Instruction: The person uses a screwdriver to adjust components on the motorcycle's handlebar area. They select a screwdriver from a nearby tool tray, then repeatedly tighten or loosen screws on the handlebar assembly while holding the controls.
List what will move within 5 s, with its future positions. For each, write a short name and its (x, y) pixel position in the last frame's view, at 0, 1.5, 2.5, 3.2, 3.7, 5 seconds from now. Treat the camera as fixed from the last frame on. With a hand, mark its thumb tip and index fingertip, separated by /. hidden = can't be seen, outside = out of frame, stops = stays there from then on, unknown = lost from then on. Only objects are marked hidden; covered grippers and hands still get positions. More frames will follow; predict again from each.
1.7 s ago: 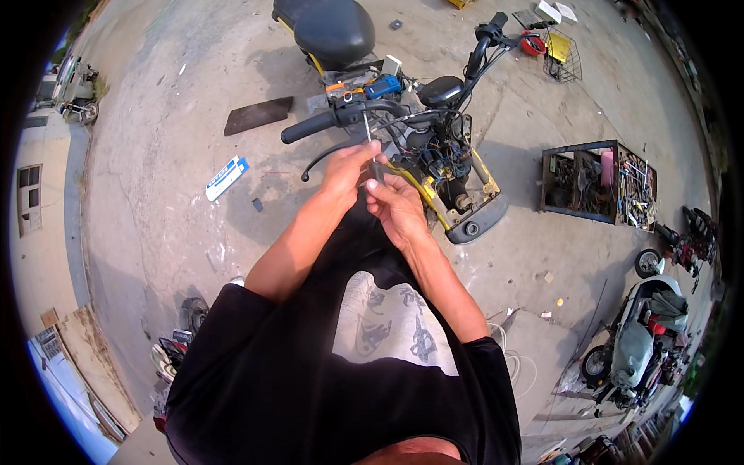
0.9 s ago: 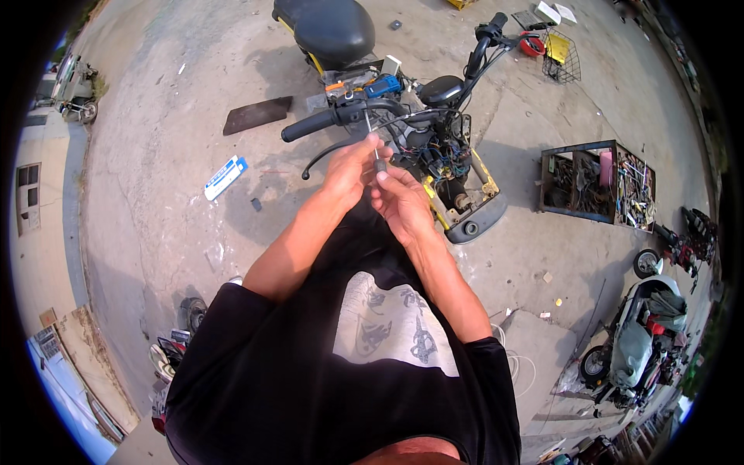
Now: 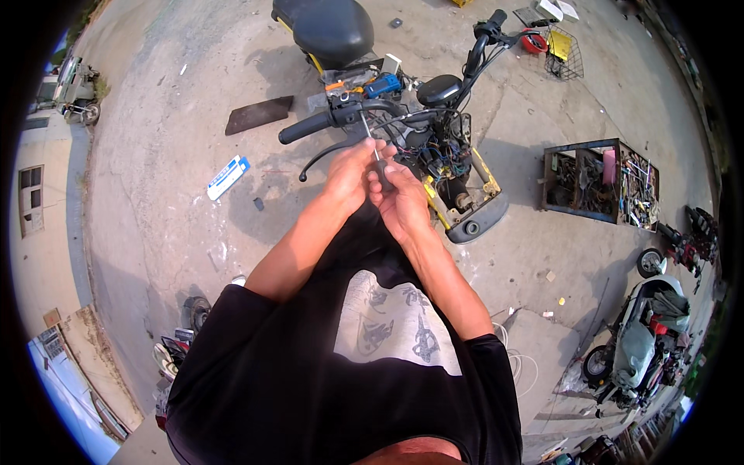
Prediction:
black-handled screwdriver: (377, 156) (377, 163) (386, 182) (427, 197) (495, 313) (597, 368)
small dark screw: hidden hidden (364, 129) (418, 135) (488, 276) hidden
left hand: (372, 139)/(381, 147) (353, 138)/(358, 119) (366, 148)/(366, 135) (416, 136)/(421, 127) (485, 285)/(488, 275) (643, 395)/(643, 399)
right hand: (385, 169)/(382, 162) (383, 174)/(384, 163) (393, 202)/(392, 190) (424, 211)/(429, 204) (473, 313)/(475, 311) (592, 368)/(589, 367)

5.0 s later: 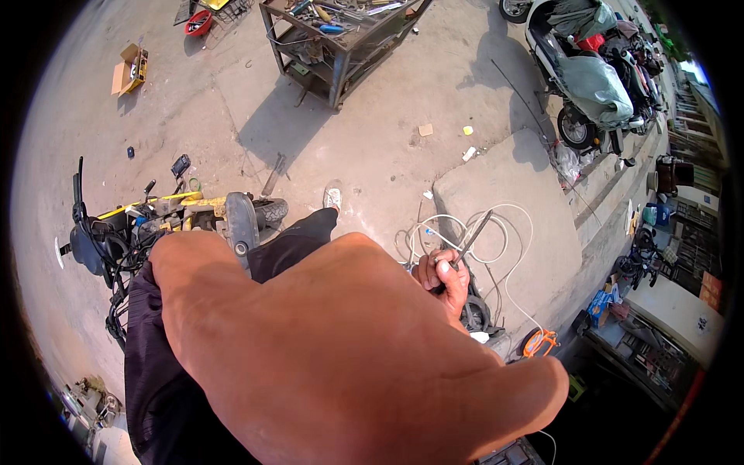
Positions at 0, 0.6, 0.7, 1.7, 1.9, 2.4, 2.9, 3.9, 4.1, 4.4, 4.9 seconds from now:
black-handled screwdriver: (463, 252) (524, 73) (533, 60) outside outside outside outside outside outside outside outside
left hand: (445, 407)/(461, 412) (599, 46)/(608, 51) (582, 13)/(589, 16) (329, 16)/(322, 16) (332, 15)/(328, 16) outside outside unknown
right hand: (445, 266)/(440, 266) (513, 98)/(511, 105) (527, 69)/(525, 73) outside outside outside outside outside outside outside outside

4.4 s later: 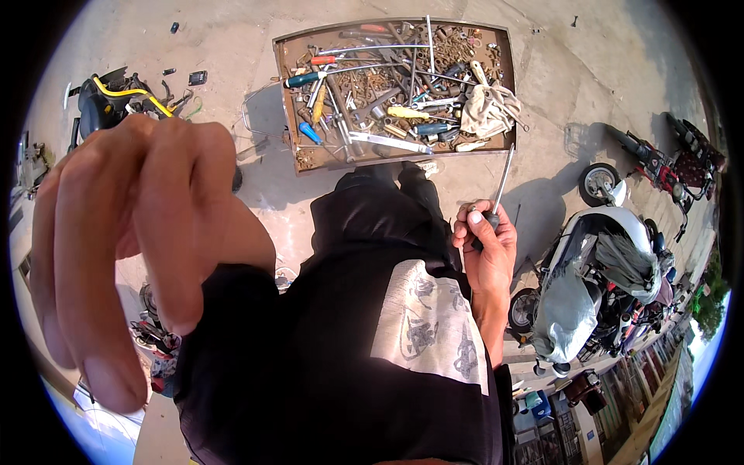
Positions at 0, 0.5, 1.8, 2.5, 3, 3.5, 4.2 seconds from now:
black-handled screwdriver: (496, 203) (489, 210) (494, 213) (496, 201) (490, 198) (516, 185) (531, 200)
small dark screw: hidden hidden hidden hidden hidden (486, 183) (513, 199)
teal-handled screwdriver: (312, 77) (312, 77) (308, 82) (311, 88) (312, 92) (321, 97) (324, 96)
orange-handled screwdriver: (325, 59) (325, 59) (325, 59) (325, 59) (349, 75) (372, 93) (378, 91)
left hand: (86, 256)/(125, 263) (377, 109)/(372, 81) (353, 100)/(351, 81) (343, 99)/(343, 85) (358, 95)/(357, 66) (364, 124)/(376, 96) (368, 125)/(380, 100)
right hand: (475, 213)/(475, 212) (465, 220)/(467, 217) (469, 223)/(470, 217) (469, 214)/(471, 208) (466, 212)/(467, 206) (493, 196)/(493, 182) (524, 210)/(519, 198)

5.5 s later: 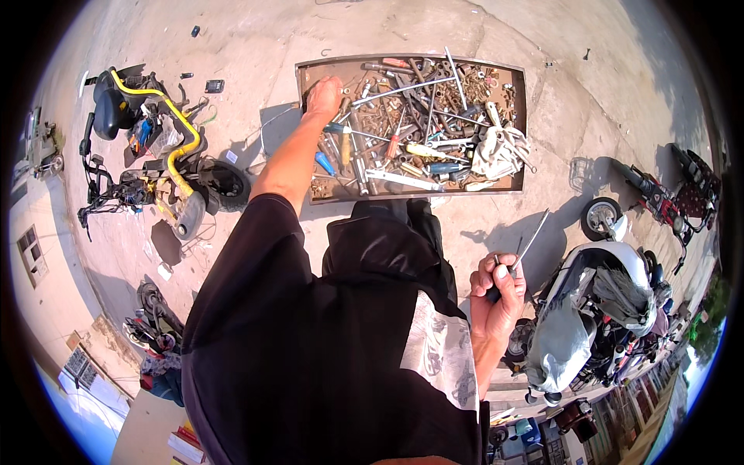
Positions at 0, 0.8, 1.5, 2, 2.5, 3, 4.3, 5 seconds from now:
black-handled screwdriver: (517, 258) (510, 248) (511, 250) (519, 259) (532, 263) (554, 265) (564, 269) (569, 253)
small dark screw: (498, 258) (488, 251) (490, 249) (495, 259) (511, 261) (533, 266) (547, 267) (553, 245)
T-handle socket wrench: (410, 87) (410, 87) (410, 87) (420, 94) (431, 85) (426, 89) (421, 101) (421, 101)
left hand: (336, 90)/(339, 83) (387, 120)/(383, 96) (432, 161)/(448, 140) (448, 132)/(463, 104) (439, 120)/(440, 104) (449, 103)/(452, 96) (440, 86)/(434, 81) (513, 183)/(514, 174)
right hand: (502, 269)/(502, 261) (494, 260)/(494, 251) (495, 260)/(496, 251) (500, 267)/(499, 260) (514, 270)/(513, 264) (537, 273)/(535, 269) (551, 273)/(548, 269) (553, 252)/(554, 246)

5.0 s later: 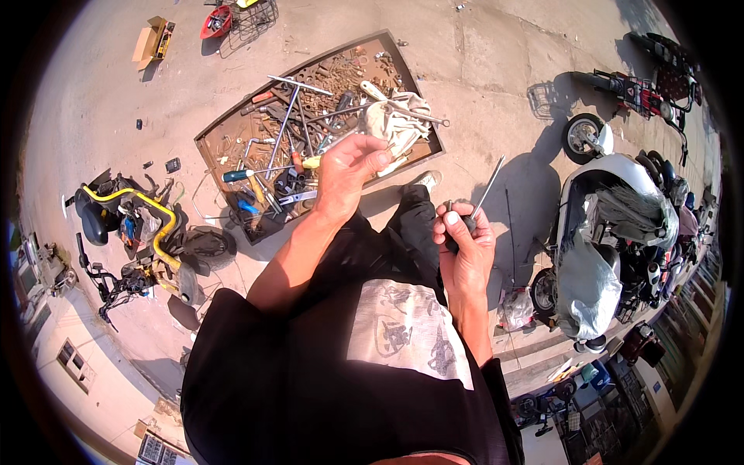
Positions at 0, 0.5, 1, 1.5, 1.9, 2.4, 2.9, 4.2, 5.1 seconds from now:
black-handled screwdriver: (478, 206) (559, 199) (584, 192) (593, 154) (592, 107) (597, 83) (588, 66) (569, 57) (587, 53)
small dark screw: (450, 206) (531, 198) (563, 192) (577, 155) (580, 119) (585, 91) (579, 77) hidden hidden
small brass screw: (391, 149) (519, 190) (555, 189) (560, 143) hidden hidden hidden hidden hidden
off-white rag: (398, 121) (398, 121) (398, 121) (398, 121) (398, 121) (398, 121) (402, 123) (385, 134) (405, 114)
left hand: (381, 157)/(380, 147) (508, 201)/(507, 191) (550, 202)/(548, 194) (555, 153)/(551, 149) (388, 101)/(385, 98) (350, 103)/(347, 101) (384, 101)/(377, 90) (404, 122)/(390, 109) (396, 103)/(373, 93)
right hand: (451, 214)/(454, 206) (532, 208)/(533, 198) (566, 203)/(565, 194) (582, 163)/(578, 157) (586, 120)/(581, 116) (592, 94)/(587, 90) (584, 80)/(579, 76) (563, 72)/(561, 68) (582, 64)/(578, 59)

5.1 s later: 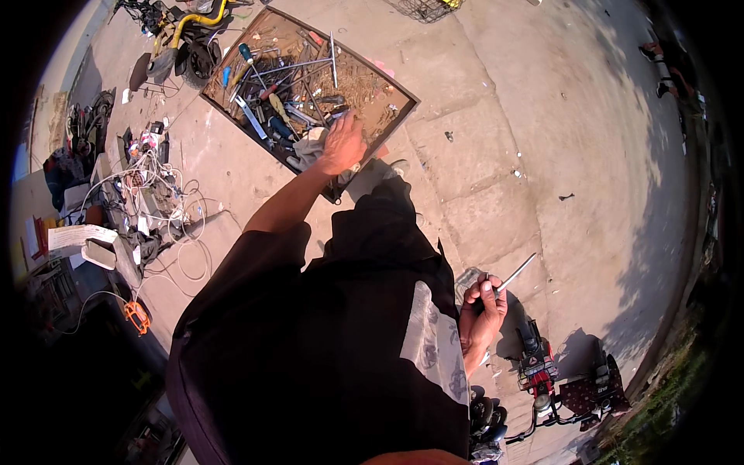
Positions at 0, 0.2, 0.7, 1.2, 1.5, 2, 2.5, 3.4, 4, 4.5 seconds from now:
black-handled screwdriver: (503, 285) (503, 255) (480, 217) (458, 129) (386, 173) (398, 134) (469, 147) (485, 162) (473, 173) (478, 176)
small dark screw: hidden hidden hidden hidden hidden hidden (445, 148) (460, 160) (454, 168) (455, 174)
left hand: (362, 144)/(361, 121) (368, 129)/(359, 107) (361, 158)/(366, 151) (345, 114)/(350, 106) (355, 112)/(356, 110) (365, 110)/(361, 108) (363, 110)/(365, 108) (442, 157)/(451, 147) (443, 166)/(448, 158) (443, 168)/(448, 160)
right hand: (486, 284)/(490, 278) (480, 258)/(484, 253) (458, 229)/(458, 227) (425, 171)/(452, 157) (425, 173)/(450, 162) (401, 128)/(422, 154) (448, 151)/(445, 153) (463, 169)/(464, 172) (458, 178)/(462, 174) (458, 182)/(458, 178)

